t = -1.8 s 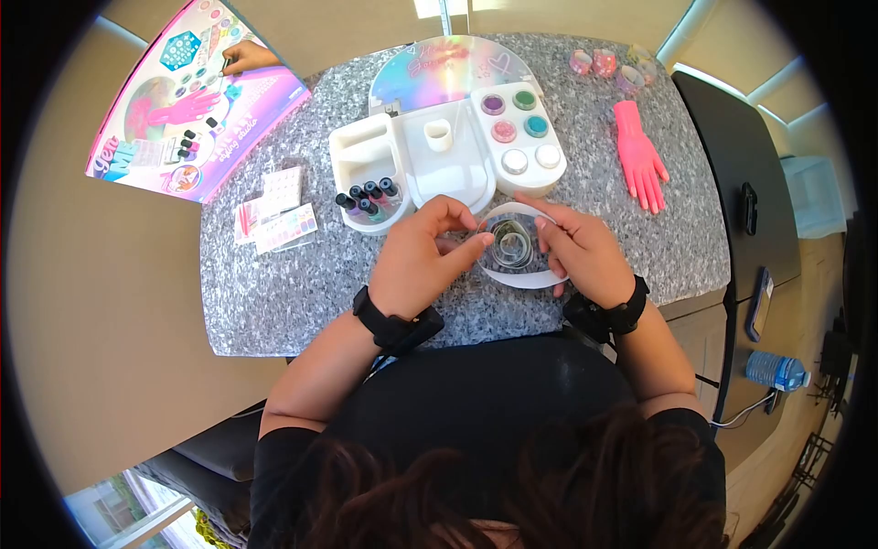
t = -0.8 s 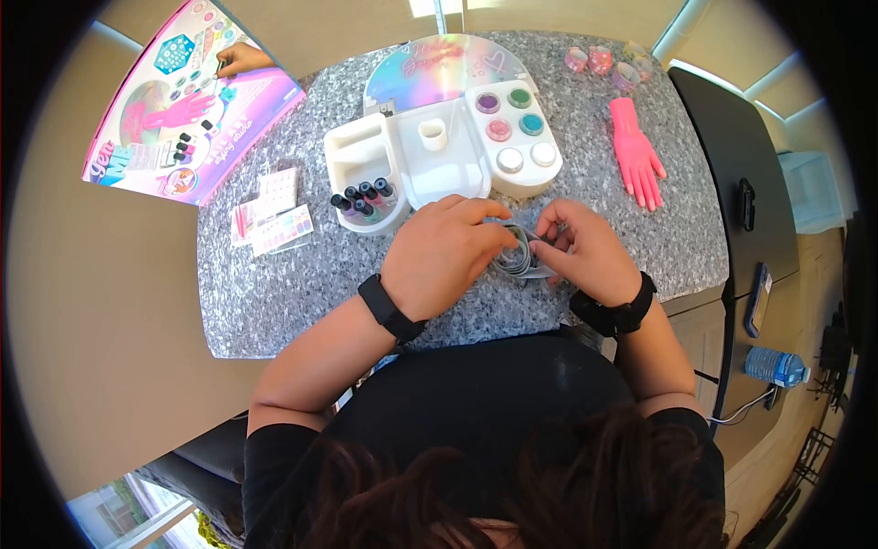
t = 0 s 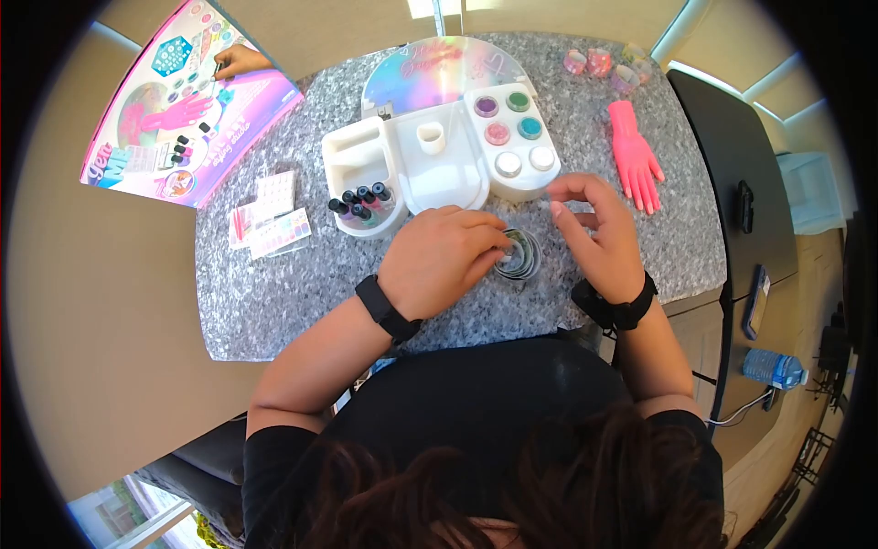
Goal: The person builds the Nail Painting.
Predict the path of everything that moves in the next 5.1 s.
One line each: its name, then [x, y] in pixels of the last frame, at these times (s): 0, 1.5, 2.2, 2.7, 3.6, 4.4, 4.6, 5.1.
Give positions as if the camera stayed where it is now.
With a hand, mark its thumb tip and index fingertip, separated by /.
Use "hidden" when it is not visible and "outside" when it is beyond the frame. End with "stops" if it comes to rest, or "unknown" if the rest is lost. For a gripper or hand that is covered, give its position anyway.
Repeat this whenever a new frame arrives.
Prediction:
coil of nested silvery foil strips: [516, 254] [513, 249] [513, 249] [513, 249] [513, 249] [522, 277] [517, 267] [506, 256]
yellow patterned foil strip: [634, 54] [531, 68] [473, 213] [511, 226] [527, 222] [533, 283] [527, 273] [506, 261]
left hand: [495, 256]/[503, 244] [463, 222]/[460, 183] [457, 223]/[443, 173] [478, 226]/[472, 212] [467, 233]/[461, 222] [496, 300]/[502, 277] [493, 289]/[495, 270] [472, 267]/[471, 240]
right hand: [554, 204]/[555, 188] [575, 55]/[546, 60] [498, 225]/[500, 191] [539, 222]/[530, 208] [567, 233]/[556, 217] [556, 275]/[539, 226] [544, 287]/[531, 224] [592, 202]/[580, 165]

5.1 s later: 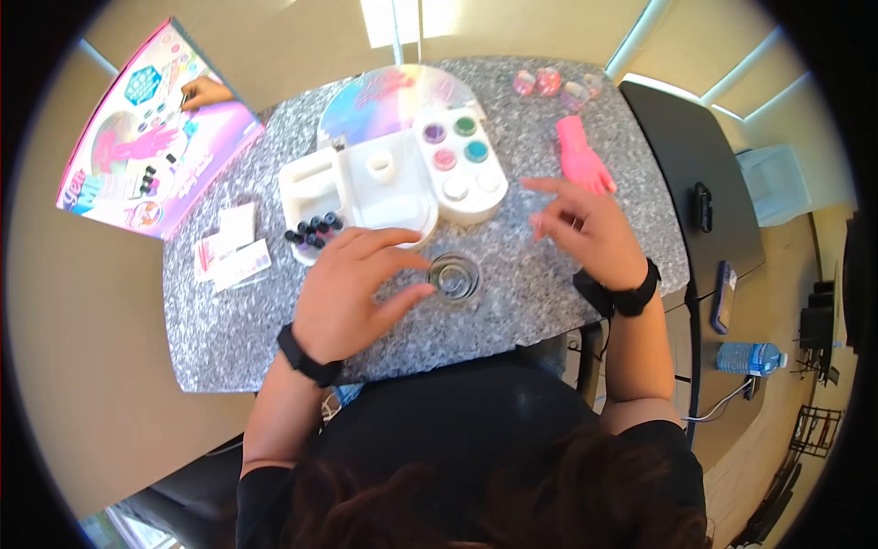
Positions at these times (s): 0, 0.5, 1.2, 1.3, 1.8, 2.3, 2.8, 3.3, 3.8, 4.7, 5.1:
coil of nested silvery foil strips: [454, 277] [454, 277] [452, 276] [431, 263] [286, 189] [293, 209] [307, 197] [315, 207] stops
yellow patterned foil strip: [454, 281] [454, 281] [453, 285] [435, 280] [276, 192] [281, 209] [304, 185] [313, 194] stops
left hand: [422, 291]/[419, 264] [345, 245]/[348, 234] [420, 296]/[425, 281] [403, 287]/[401, 271] [254, 194]/[267, 195] [267, 186]/[282, 195] [288, 171]/[295, 178] [295, 180]/[297, 176] [266, 198]/[273, 183] [423, 257]/[432, 247] [420, 258]/[428, 247]
right hand: [539, 218]/[526, 183] [552, 78]/[554, 68] [497, 133]/[486, 111] [508, 161]/[493, 135] [561, 221]/[554, 191] [574, 228]/[571, 202] [571, 228]/[568, 202] [559, 228]/[554, 200] [551, 99]/[550, 82] [549, 77]/[536, 56] [537, 93]/[520, 68]

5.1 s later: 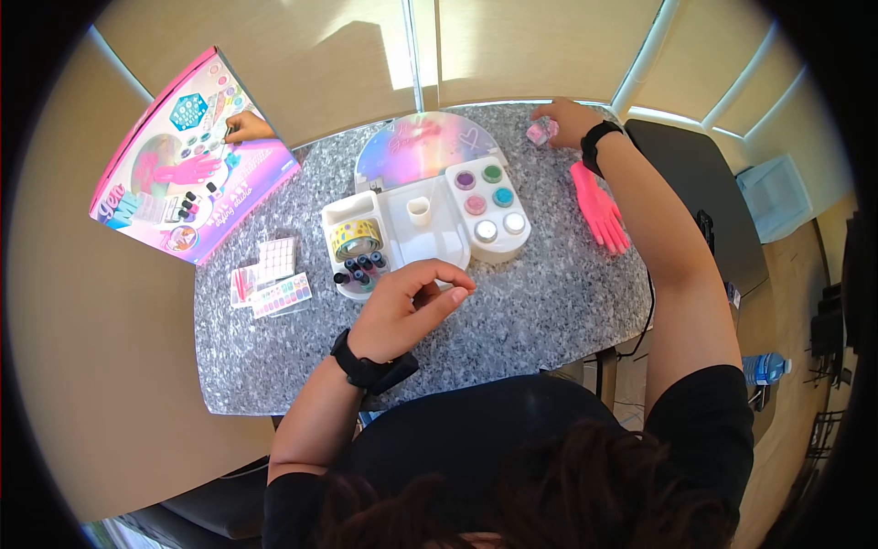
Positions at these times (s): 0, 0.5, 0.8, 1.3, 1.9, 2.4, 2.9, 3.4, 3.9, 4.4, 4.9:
light pink foil roll: [538, 133] [529, 147] [522, 216] [481, 317] [488, 318] [488, 318] [488, 318] [490, 319] [493, 305] [493, 307] hidden
bright pink patterned foil roll: [551, 128] [547, 143] [548, 214] [517, 276] [491, 299] [484, 319] [488, 324] [491, 324] [493, 308] stops
lilac patterned foil roll: [584, 140] [584, 140] [584, 140] [584, 140] [584, 140] [584, 140] [584, 140] [584, 140] [584, 140] [582, 139] [485, 285]
left hand: [461, 292]/[467, 283] [456, 293]/[465, 285] [461, 295]/[463, 271] [469, 315]/[469, 288] [476, 325]/[467, 290] [474, 333]/[470, 302] [460, 332]/[467, 316] [461, 332]/[469, 328] [473, 336]/[489, 322] [476, 347]/[491, 326] [481, 304]/[477, 263]
right hand: [552, 138]/[536, 115] [547, 154]/[537, 137] [548, 226]/[540, 203] [528, 286]/[517, 257] [507, 313]/[495, 272] [504, 323]/[496, 308] [512, 324]/[513, 314] [515, 323]/[515, 314] [558, 264]/[553, 246] [586, 147]/[587, 141] [504, 310]/[510, 280]

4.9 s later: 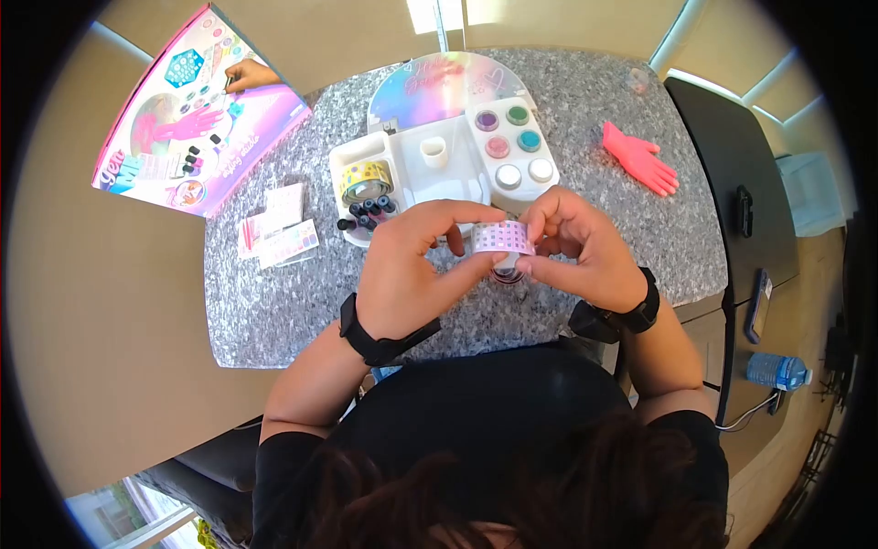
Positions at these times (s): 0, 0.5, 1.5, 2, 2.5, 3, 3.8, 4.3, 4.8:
lilac patterned foil roll: [502, 237] [507, 251] [503, 270] [501, 270] [499, 264] [509, 270] stops
white patterned foil roll: [637, 81] [637, 81] [637, 81] [637, 81] [637, 81] [637, 81] [508, 187] [509, 255] [512, 257]
left hand: [497, 259]/[494, 211] [489, 252]/[467, 218] [480, 246]/[463, 238] [483, 283]/[472, 266] [469, 273]/[474, 257] [467, 264]/[463, 249] [488, 240]/[475, 175] [483, 253]/[473, 224] [477, 254]/[460, 246]
right hand: [522, 268]/[531, 234] [529, 259]/[531, 236] [525, 255]/[528, 247] [526, 287]/[519, 269] [502, 290]/[509, 280] [632, 108]/[639, 97] [528, 199]/[536, 169] [531, 249]/[538, 223] [536, 231]/[536, 225]

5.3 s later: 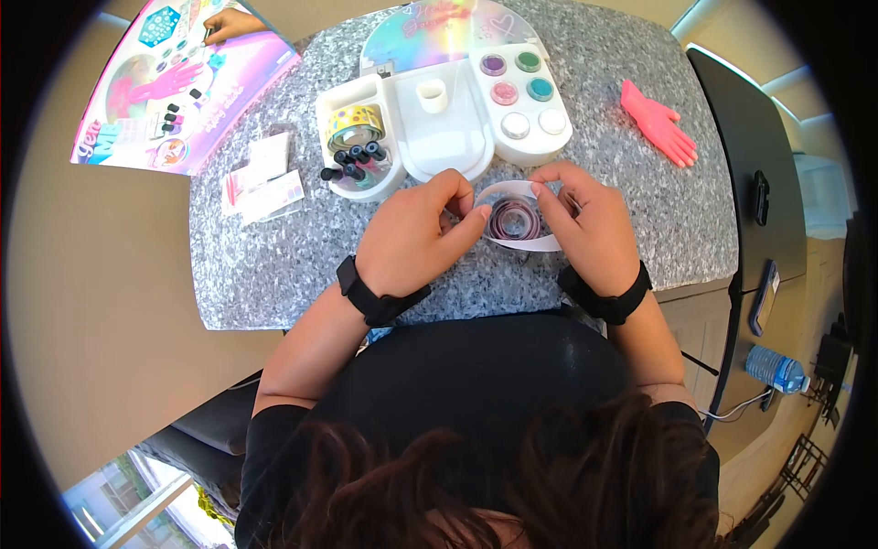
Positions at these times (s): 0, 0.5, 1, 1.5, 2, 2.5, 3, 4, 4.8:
coil of nested silvery foil strips: [355, 135] [355, 135] [355, 135] [355, 135] [355, 135] [356, 132] [356, 135] [334, 123] [339, 132]
yellow patterned foil strip: [354, 121] [354, 121] [354, 121] [354, 121] [354, 121] [355, 122] [355, 123] [325, 123] [339, 130]
bright pink patterned foil roll: [514, 221] [514, 221] [514, 221] [515, 219] [511, 222] [511, 227] [463, 190] hidden hidden
white patterned foil roll: [520, 215] [524, 229] [520, 224] [524, 221] [510, 225] [504, 227] [471, 186] [374, 99] [368, 120]
left hand: [482, 212]/[459, 212] [489, 238]/[467, 225] [488, 233]/[461, 206] [499, 244]/[505, 189] [495, 238]/[491, 192] [346, 140]/[342, 109] [334, 122]/[330, 104] [303, 105]/[315, 103] [311, 129]/[304, 108]
right hand: [538, 189]/[538, 185] [543, 196]/[536, 186] [537, 191]/[528, 180] [545, 191]/[546, 164] [527, 212]/[526, 192] [522, 210]/[528, 192] [485, 201]/[483, 151] [382, 92]/[372, 67] [370, 121]/[367, 93]

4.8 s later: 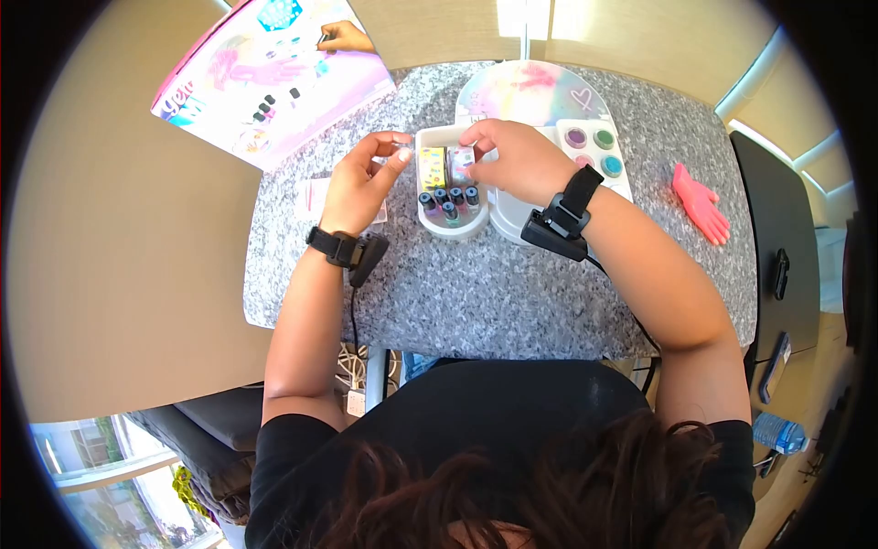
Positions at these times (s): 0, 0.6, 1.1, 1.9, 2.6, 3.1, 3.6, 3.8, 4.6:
coil of nested silvery foil strips: [434, 169] [434, 171] [433, 172] [481, 194] [505, 235] [507, 252] stops
yellow patterned foil strip: [434, 167] [434, 170] [434, 171] [484, 193] [514, 229] [516, 245] stops
white patterned foil roll: [461, 165] [460, 165] [459, 168] [513, 187] [535, 211] [535, 223] stops
white nail studio organizer tray: [520, 199] [520, 199] [520, 199] [574, 190] [576, 196] [569, 206] stops
clear plastic nail tray: hidden hidden hidden hidden [324, 198] [320, 195] [312, 207] [288, 194] [482, 152]
left hand: [410, 160]/[404, 138] [417, 186]/[430, 144] [423, 182]/[429, 150] [455, 215]/[463, 162] [335, 167]/[311, 149] [315, 221]/[312, 167] [298, 224]/[305, 156] [280, 216]/[280, 144] [426, 172]/[381, 118]
right hand: [467, 167]/[465, 140] [466, 169]/[451, 140] [483, 166]/[456, 135] [636, 235]/[639, 178] [656, 208]/[634, 156] [657, 216]/[652, 165] [629, 237]/[619, 192] [611, 220]/[598, 174] [514, 149]/[506, 136]

